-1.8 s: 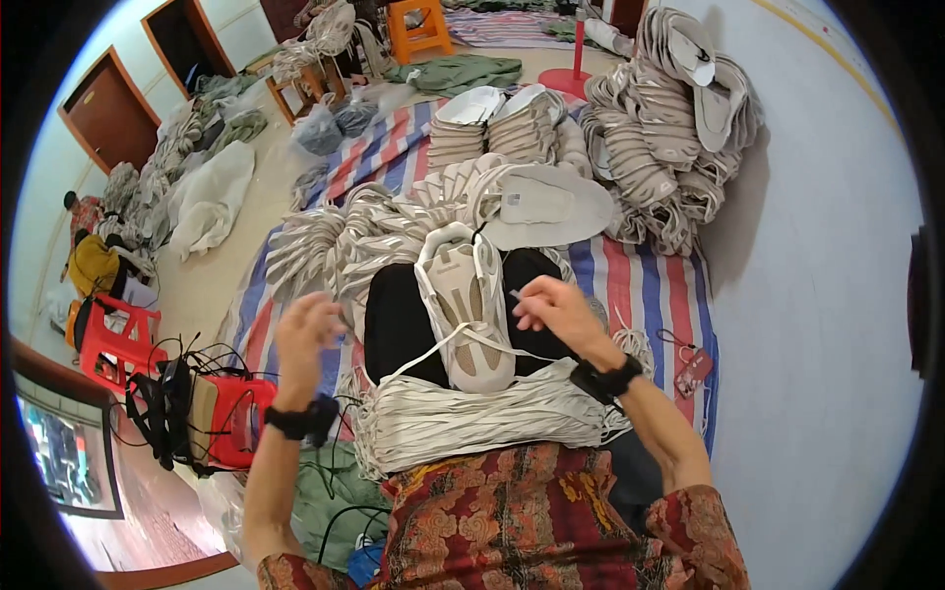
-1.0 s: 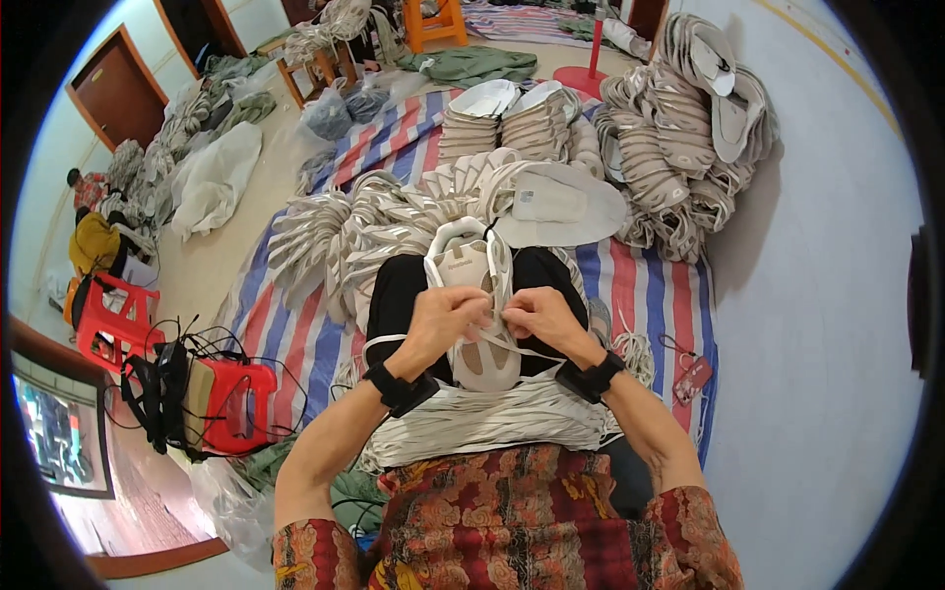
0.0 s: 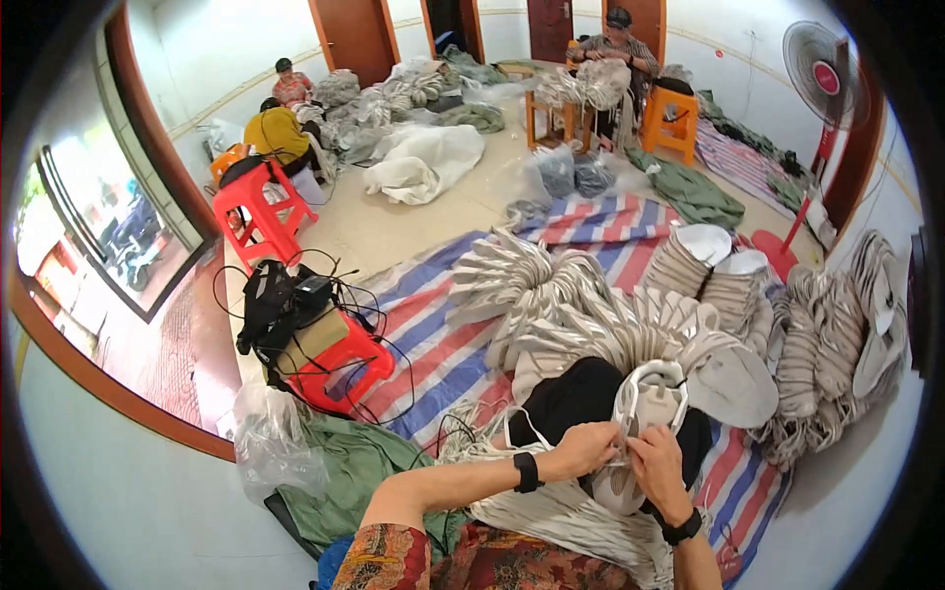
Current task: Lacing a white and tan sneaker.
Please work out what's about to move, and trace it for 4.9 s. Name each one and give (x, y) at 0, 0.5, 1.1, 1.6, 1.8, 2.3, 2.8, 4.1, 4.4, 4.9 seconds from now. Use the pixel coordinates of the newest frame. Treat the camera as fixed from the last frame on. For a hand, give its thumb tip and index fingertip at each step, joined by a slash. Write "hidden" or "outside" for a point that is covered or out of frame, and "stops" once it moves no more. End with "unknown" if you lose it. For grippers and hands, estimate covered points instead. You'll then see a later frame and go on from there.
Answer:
white shoelace: (620, 456) (618, 453) (619, 457) (629, 444) (626, 449) (628, 441) (632, 442) (640, 458) (638, 437) (633, 440)
left hand: (614, 447)/(615, 432) (608, 447)/(620, 427) (614, 452)/(620, 434) (583, 450)/(595, 445) (575, 470)/(581, 463) (606, 434)/(580, 445) (599, 451)/(608, 433) (646, 446)/(649, 441) (502, 334)/(500, 331) (580, 403)/(584, 393)
right hand: (629, 453)/(627, 443) (630, 441)/(628, 435) (634, 446)/(637, 441) (742, 405)/(744, 387) (656, 446)/(658, 434) (728, 413)/(731, 398) (711, 419)/(714, 416) (651, 451)/(668, 432) (681, 427)/(682, 421) (656, 494)/(665, 464)

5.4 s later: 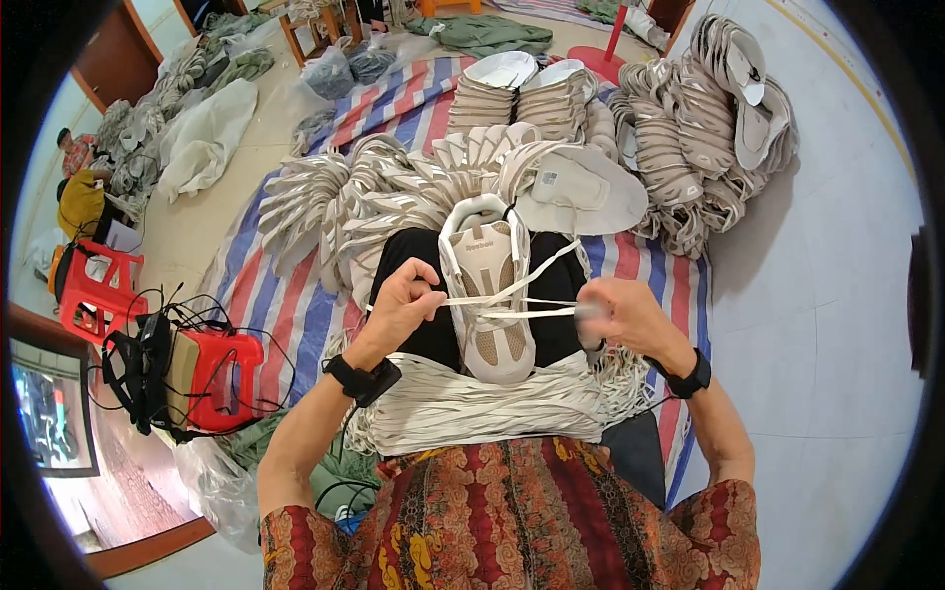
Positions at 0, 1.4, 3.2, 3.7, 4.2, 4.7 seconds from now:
left hand: (444, 293)/(435, 282) (333, 302)/(332, 315) (151, 494)/(150, 492) (241, 326)/(245, 314) (489, 273)/(495, 277) (519, 281)/(518, 277)
right hand: (586, 316)/(586, 302) (525, 316)/(528, 307) unknown

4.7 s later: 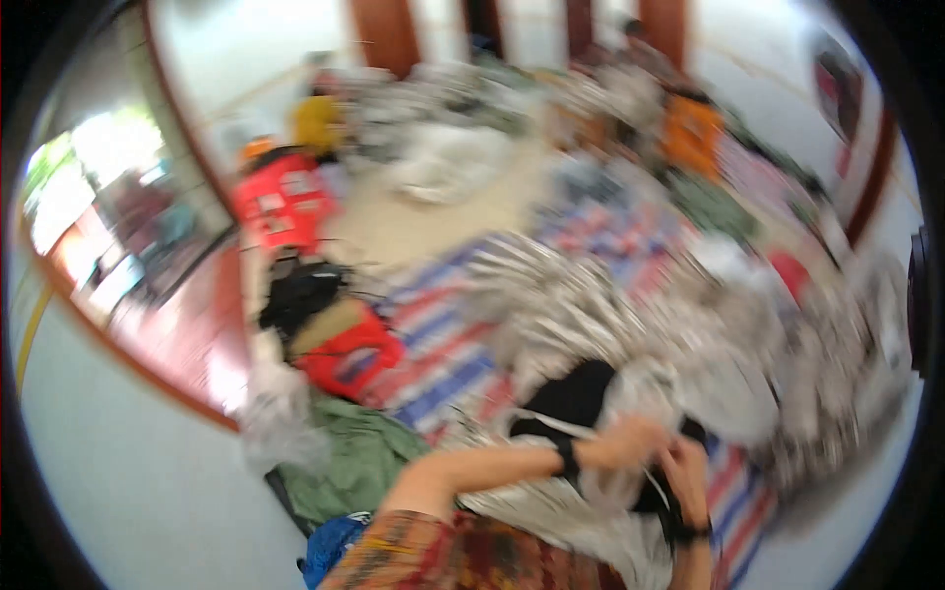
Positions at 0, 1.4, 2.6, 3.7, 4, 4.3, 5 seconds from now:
left hand: (651, 443)/(651, 440) (599, 442)/(594, 447) (595, 435)/(600, 437) (604, 449)/(594, 447) (618, 443)/(601, 441) (610, 436)/(618, 417) (636, 454)/(638, 451)
right hand: (653, 444)/(658, 450) (630, 449)/(622, 430) (768, 420)/(771, 421) (653, 445)/(653, 433) (666, 434)/(671, 426) (667, 427)/(668, 412) (641, 463)/(656, 442)

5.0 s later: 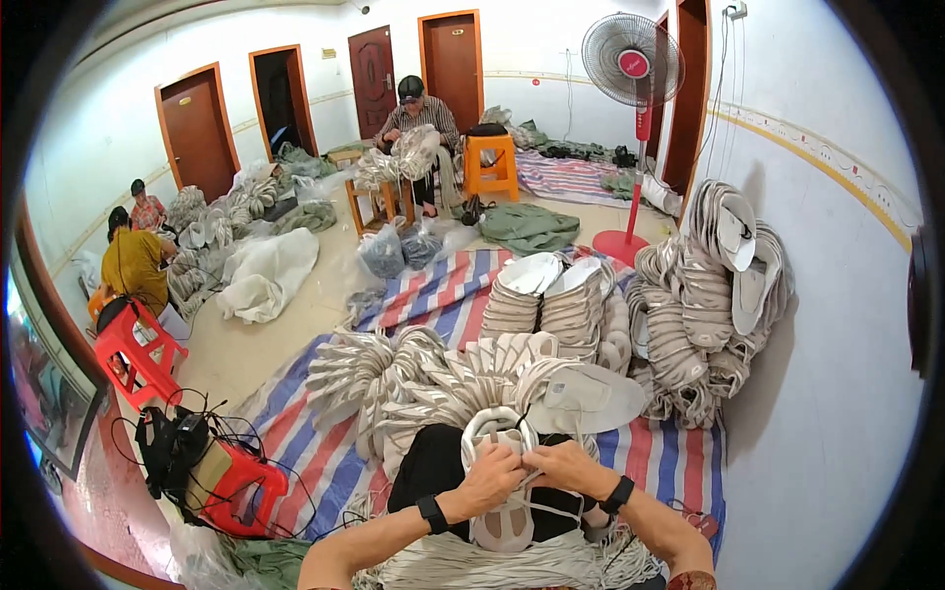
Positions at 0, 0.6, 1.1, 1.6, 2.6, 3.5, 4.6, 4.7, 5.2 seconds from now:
white shoelace: (517, 499) (501, 468) (507, 472) (504, 473) (501, 468) (502, 479) (506, 481) (507, 479) (486, 480)
left hand: (519, 480)/(519, 476) (367, 451)/(367, 439) (471, 461)/(462, 454) (456, 459)/(447, 453) (468, 466)/(462, 472) (179, 497)/(178, 497) (511, 451)/(513, 455) (516, 450)/(518, 455) (468, 469)/(470, 474)
right hand: (529, 485)/(531, 462) (548, 442)/(553, 431) (593, 483)/(598, 453) (600, 482)/(606, 485) (534, 462)/(538, 458) (816, 416)/(817, 412) (532, 465)/(533, 467) (530, 463)/(531, 463) (501, 465)/(501, 455)

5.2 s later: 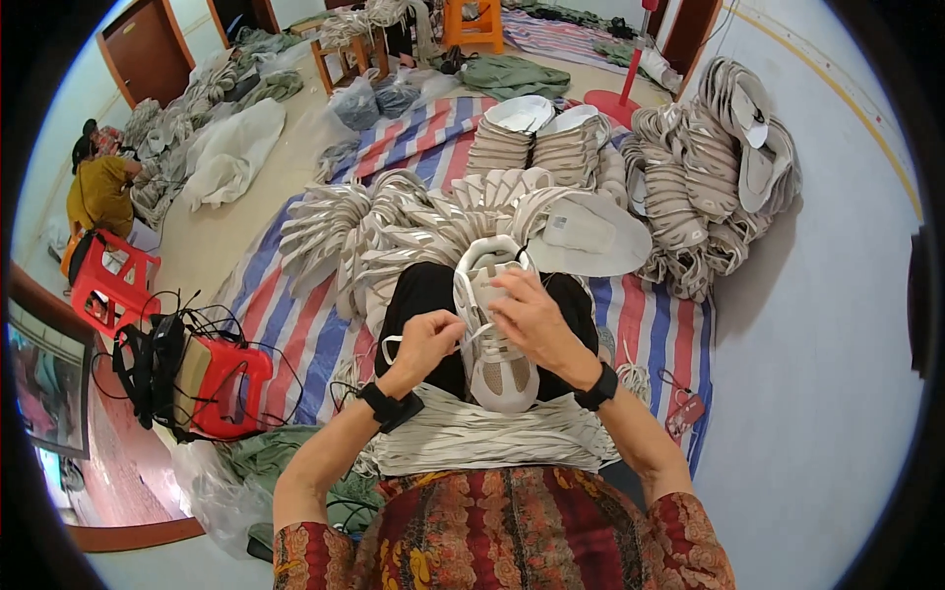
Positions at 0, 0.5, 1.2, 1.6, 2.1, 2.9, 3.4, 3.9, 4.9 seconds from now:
white shoelace: (481, 336) (482, 336) (479, 336) (499, 339) (508, 345) (505, 334) (500, 340) stops
left hand: (461, 324)/(463, 330) (468, 325)/(466, 327) (468, 323)/(459, 320) (502, 313)/(509, 305) (521, 321)/(523, 312) (475, 298)/(477, 288) (488, 281)/(488, 268) (491, 285)/(490, 268) (464, 293)/(468, 281)
right hand: (500, 317)/(499, 305) (494, 327)/(482, 311) (496, 314)/(495, 307) (530, 308)/(521, 282) (532, 328)/(525, 293) (492, 396)/(494, 390) (518, 318)/(520, 315) (510, 316)/(507, 309) (505, 317)/(499, 305)

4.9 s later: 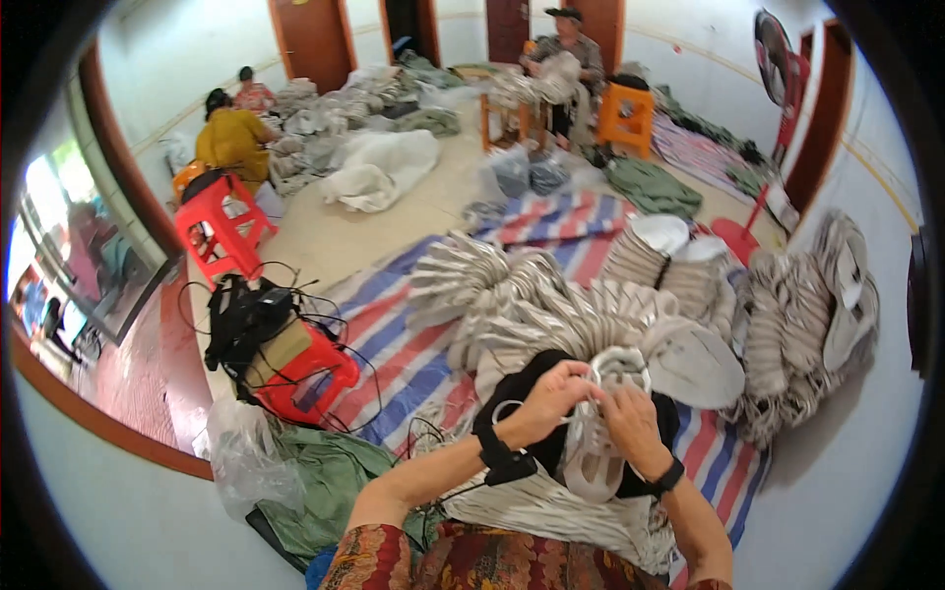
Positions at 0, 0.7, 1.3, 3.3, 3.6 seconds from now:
left hand: (586, 383)/(590, 374) (584, 404)/(586, 402) (592, 406)/(591, 404) (584, 402)/(586, 396) (588, 396)/(588, 392)
right hand: (607, 414)/(605, 402) (601, 467)/(606, 462) (618, 443)/(618, 436) (621, 403)/(624, 394) (618, 408)/(624, 401)

